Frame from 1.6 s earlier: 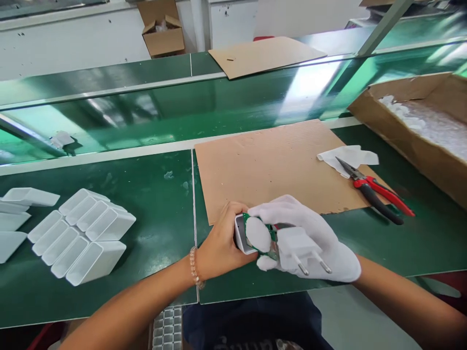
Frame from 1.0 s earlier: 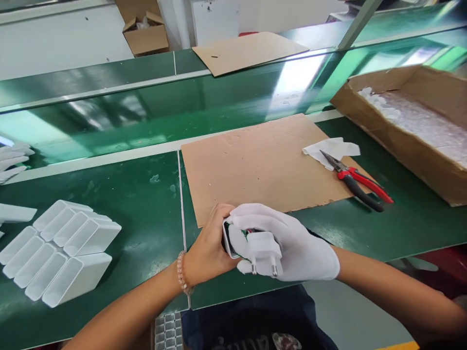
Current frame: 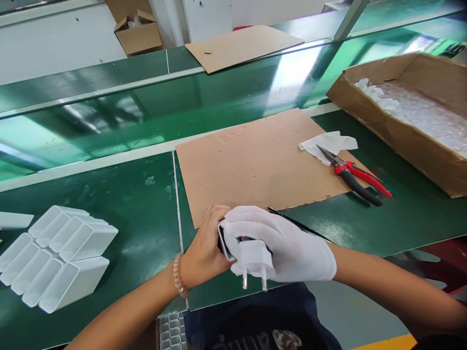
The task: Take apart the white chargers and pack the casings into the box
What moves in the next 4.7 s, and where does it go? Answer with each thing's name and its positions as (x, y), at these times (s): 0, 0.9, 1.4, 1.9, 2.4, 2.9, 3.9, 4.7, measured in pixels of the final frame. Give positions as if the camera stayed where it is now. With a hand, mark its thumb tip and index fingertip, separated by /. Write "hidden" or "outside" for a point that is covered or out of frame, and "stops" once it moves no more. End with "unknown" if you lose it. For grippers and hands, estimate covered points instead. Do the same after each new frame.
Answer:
white charger casing: (226, 240) (227, 241) (226, 237) (224, 233) (222, 277) (233, 265) (298, 260) (268, 251)
circuit board with white plug cap: (248, 252) (247, 253) (245, 247) (218, 233) (219, 306) (243, 290) (271, 243) (249, 234)
left hand: (253, 253)/(242, 217) (251, 251)/(241, 218) (254, 252)/(241, 216) (251, 246)/(237, 222) (255, 331)/(243, 249) (259, 309)/(246, 249) (206, 237)/(219, 205) (221, 224)/(229, 219)
right hand: (238, 266)/(228, 237) (239, 263)/(227, 237) (240, 253)/(226, 231) (224, 307)/(210, 216) (257, 329)/(238, 233) (313, 260)/(293, 232) (273, 258)/(257, 242) (263, 257)/(251, 249)

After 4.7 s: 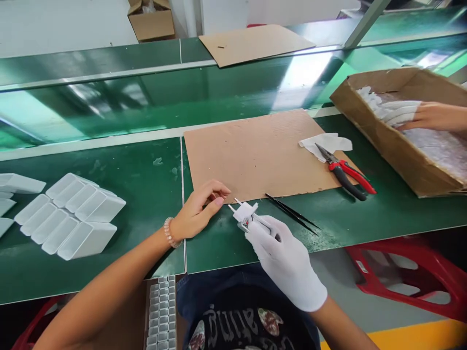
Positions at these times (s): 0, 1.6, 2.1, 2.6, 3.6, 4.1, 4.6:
white charger casing: (261, 228) (251, 216) (255, 213) (257, 211) (203, 186) (195, 202) (197, 110)
circuit board with white plug cap: (246, 214) (235, 221) (242, 221) (246, 222) hidden hidden hidden
black tweezers: (293, 213) (317, 250) (310, 250) (303, 250) (304, 230) (279, 223) (229, 223)
left hand: (223, 198)/(231, 196) (228, 214)/(247, 220) (241, 219)/(257, 219) (251, 227)/(250, 214) (190, 172)/(203, 175) (193, 194)/(191, 189) (194, 113)/(199, 108)
right hand: (256, 234)/(246, 226) (281, 240)/(290, 235) unknown

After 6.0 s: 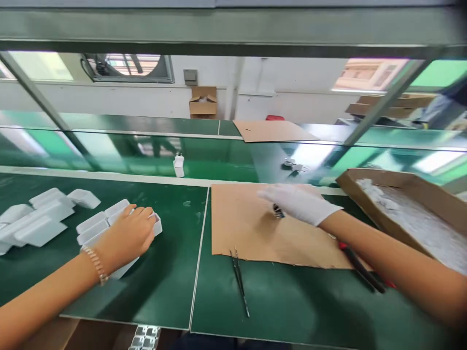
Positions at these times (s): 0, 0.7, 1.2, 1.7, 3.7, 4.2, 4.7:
white charger casing: hidden (234, 224) (235, 227) (238, 217) (243, 241) stops
circuit board with white plug cap: (278, 210) (260, 215) (278, 218) (275, 219) (258, 256) stops
left hand: (153, 226)/(154, 225) (242, 235)/(237, 211) (244, 241)/(242, 212) (240, 234)/(237, 207) (246, 243)/(254, 226) stops
right hand: (266, 208)/(265, 200) (270, 224)/(269, 219) (267, 230)/(275, 205) (264, 231)/(269, 209) (256, 259)/(260, 257) (258, 258)/(266, 261) (255, 258)/(267, 263)

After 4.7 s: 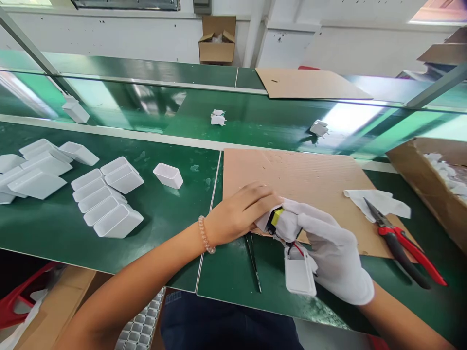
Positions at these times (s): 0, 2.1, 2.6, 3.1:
white charger casing: (266, 220) hidden hidden (322, 280)
circuit board with white plug cap: (291, 242) hidden hidden (360, 305)
circuit board with white plug cap: (319, 128) (271, 116) (257, 166) (246, 178)
left hand: (270, 218)/(285, 204) (277, 122)/(270, 114) (259, 176)/(250, 164) (298, 289)/(318, 236)

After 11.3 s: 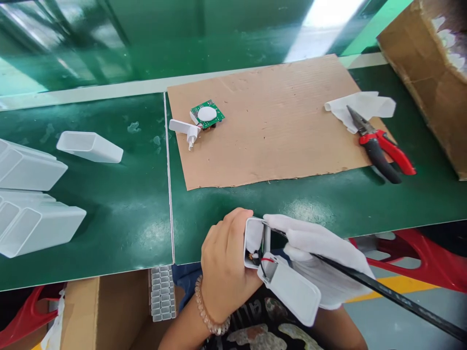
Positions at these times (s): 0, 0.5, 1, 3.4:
black tweezers: (372, 284) (382, 286) (338, 313) hidden
white charger casing: (256, 243) (256, 243) (259, 242) (274, 324)
circuit board with white plug cap: (281, 277) (280, 275) (279, 280) (219, 282)
left hand: (273, 246)/(253, 215) (270, 243)/(254, 217) (267, 244)/(257, 218) (254, 317)/(257, 264)
right hand: (298, 249)/(300, 240) (290, 257)/(285, 250) (277, 255)/(260, 235) unknown

